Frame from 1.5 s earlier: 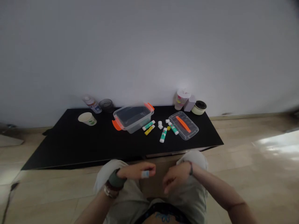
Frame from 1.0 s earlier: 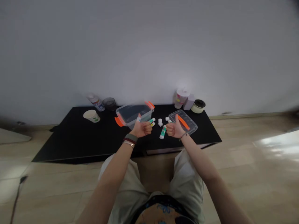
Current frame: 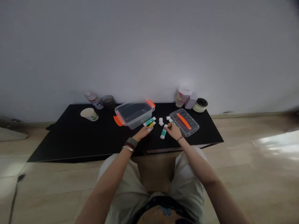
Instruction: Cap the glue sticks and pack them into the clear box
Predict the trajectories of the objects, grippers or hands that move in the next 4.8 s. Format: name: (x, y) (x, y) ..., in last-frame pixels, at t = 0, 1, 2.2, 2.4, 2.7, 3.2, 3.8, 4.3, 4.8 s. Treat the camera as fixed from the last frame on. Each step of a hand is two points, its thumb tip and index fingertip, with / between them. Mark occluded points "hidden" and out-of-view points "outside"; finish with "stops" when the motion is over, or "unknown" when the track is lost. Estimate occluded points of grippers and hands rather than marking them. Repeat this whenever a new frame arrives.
green glue stick: (164, 132) (151, 130) (147, 135) (148, 141) (148, 151) (153, 131) (155, 132) (156, 127) (160, 128)
white glue cap: (161, 123) (161, 123) (131, 138) (131, 138) (129, 137) (157, 123) (158, 123) (159, 123) hidden
right hand: (164, 125)/(168, 128) (160, 122)/(163, 121) (143, 128)/(141, 127) (128, 147)/(123, 146) (130, 140)/(127, 138) (156, 124)/(156, 124) (156, 125)/(157, 129) (159, 121)/(159, 125) (162, 120)/(162, 124)

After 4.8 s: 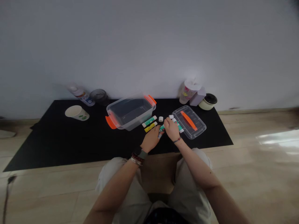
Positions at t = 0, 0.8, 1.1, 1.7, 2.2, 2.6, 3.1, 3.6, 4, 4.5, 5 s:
green glue stick: (162, 129) (160, 133) (159, 134) (131, 115) (129, 118) (127, 121) stops
green glue stick: (180, 128) (180, 128) (180, 128) (180, 128) (180, 128) (180, 128) (176, 124) (175, 124) (155, 127) (154, 125) (156, 125)
white glue cap: hidden hidden (157, 125) (129, 108) (127, 112) (126, 115) stops
right hand: (165, 121)/(165, 125) (161, 123)/(161, 126) (159, 124)/(157, 123) (162, 120)/(158, 122) (160, 121)/(158, 123) (176, 116)/(175, 117) (175, 129)/(179, 125) (173, 125)/(175, 127) (164, 117)/(163, 117) (162, 121)/(160, 119) (161, 118)/(158, 116)

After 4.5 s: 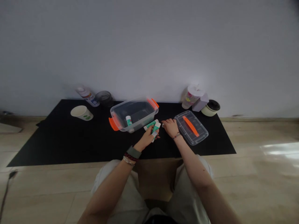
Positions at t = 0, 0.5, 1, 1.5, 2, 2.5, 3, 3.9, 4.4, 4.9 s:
green glue stick: (156, 129) (157, 129) (156, 133) (160, 134) (161, 132) (160, 132) (150, 124) (136, 112) (135, 115) (134, 118)
white glue cap: (163, 124) (162, 122) (164, 122) (164, 129) hidden hidden hidden (133, 104) (132, 108) (131, 112)
left hand: (161, 129)/(158, 129) (162, 130)/(159, 130) (161, 128)/(162, 130) (164, 134)/(162, 138) (160, 136)/(160, 130) (162, 135)/(162, 130) unknown
right hand: (164, 125)/(162, 123) (163, 122)/(160, 120) (163, 123)/(163, 120) (163, 123)/(165, 130) (163, 123)/(161, 128) (162, 125)/(163, 129) (161, 126)/(163, 131) (167, 119)/(163, 124) (167, 118)/(163, 124) (173, 115)/(171, 119)

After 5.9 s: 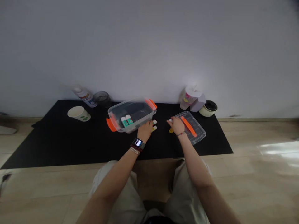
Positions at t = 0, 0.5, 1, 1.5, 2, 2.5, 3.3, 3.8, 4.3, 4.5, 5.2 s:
green glue stick: (151, 124) (152, 122) (158, 128) (162, 133) (161, 131) (161, 134) (159, 135) (160, 133) (161, 133) (156, 127) (136, 111)
white glue cap: (171, 120) (170, 119) (166, 124) (167, 121) (165, 122) (166, 129) hidden hidden hidden (161, 122) (135, 104)
left hand: (150, 127)/(152, 122) (151, 125)/(152, 121) (158, 127)/(158, 122) (163, 130)/(165, 130) (164, 128)/(165, 128) (166, 134)/(162, 138) (164, 132)/(163, 136) (164, 135)/(162, 136) (162, 135)/(161, 133) (158, 128)/(158, 126) (138, 111)/(134, 99)
right hand: (167, 121)/(170, 120) (166, 119)/(169, 119) (163, 122)/(165, 123) (168, 116)/(168, 121) (166, 119)/(165, 120) (165, 122)/(166, 129) (162, 123)/(163, 130) (161, 125)/(164, 131) (162, 123)/(164, 129) (172, 116)/(166, 122) (168, 117)/(163, 122)

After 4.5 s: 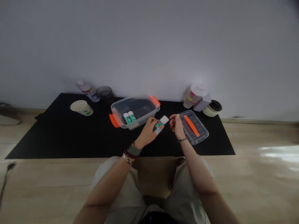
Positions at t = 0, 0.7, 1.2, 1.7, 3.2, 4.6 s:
green glue stick: (160, 125) (139, 107) (140, 112) (137, 117) (142, 116) (142, 116)
yellow glue stick: (156, 128) (156, 128) (156, 128) (156, 128) (162, 129) (162, 132)
white glue cap: (165, 119) (139, 100) (141, 107) hidden (142, 112) (142, 112)
left hand: (162, 125)/(161, 123) (141, 108)/(137, 95) (142, 114)/(141, 108) (139, 112)/(136, 107) (161, 131)/(162, 130) (166, 127)/(165, 135)
right hand: (177, 114)/(169, 120) (172, 115)/(167, 120) (171, 116)/(166, 120) (173, 115)/(169, 119) (167, 128)/(165, 123) (166, 121)/(167, 127)

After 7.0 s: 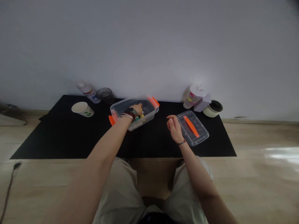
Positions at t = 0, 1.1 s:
yellow glue stick: (142, 116) (149, 118)
left hand: (144, 114)/(142, 110) (140, 126)/(148, 119)
right hand: (170, 119)/(167, 119) (182, 113)/(178, 115)

